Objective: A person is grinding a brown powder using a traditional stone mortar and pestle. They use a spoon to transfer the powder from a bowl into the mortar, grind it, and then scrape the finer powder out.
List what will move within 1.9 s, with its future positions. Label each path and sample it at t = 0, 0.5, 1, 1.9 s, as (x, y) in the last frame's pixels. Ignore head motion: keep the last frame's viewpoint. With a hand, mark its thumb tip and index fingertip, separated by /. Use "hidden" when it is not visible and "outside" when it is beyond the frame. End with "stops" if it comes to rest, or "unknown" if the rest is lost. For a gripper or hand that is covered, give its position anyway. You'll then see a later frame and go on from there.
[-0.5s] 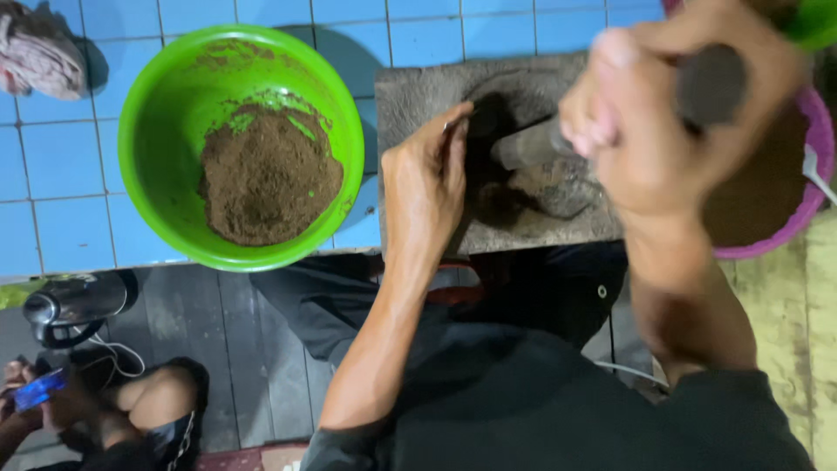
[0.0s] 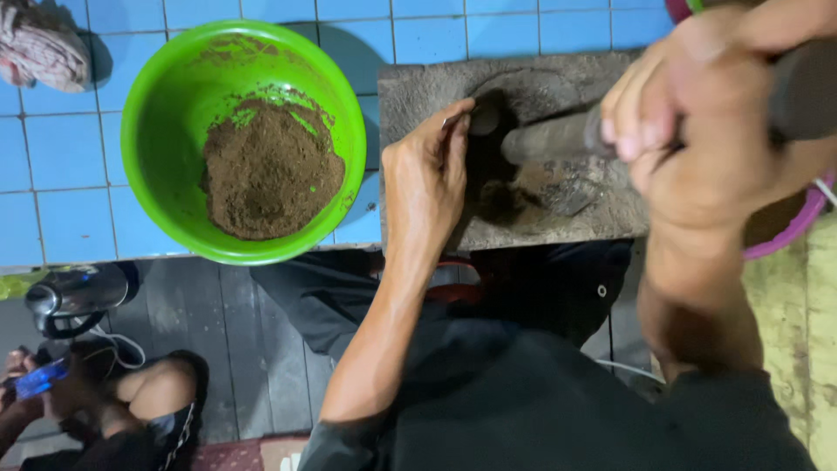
dark long pestle: (660, 119) (635, 123) (597, 120) (596, 113)
right hand: (690, 41)/(664, 117) (665, 50)/(660, 50) (585, 58)/(616, 81) (567, 54)/(589, 81)

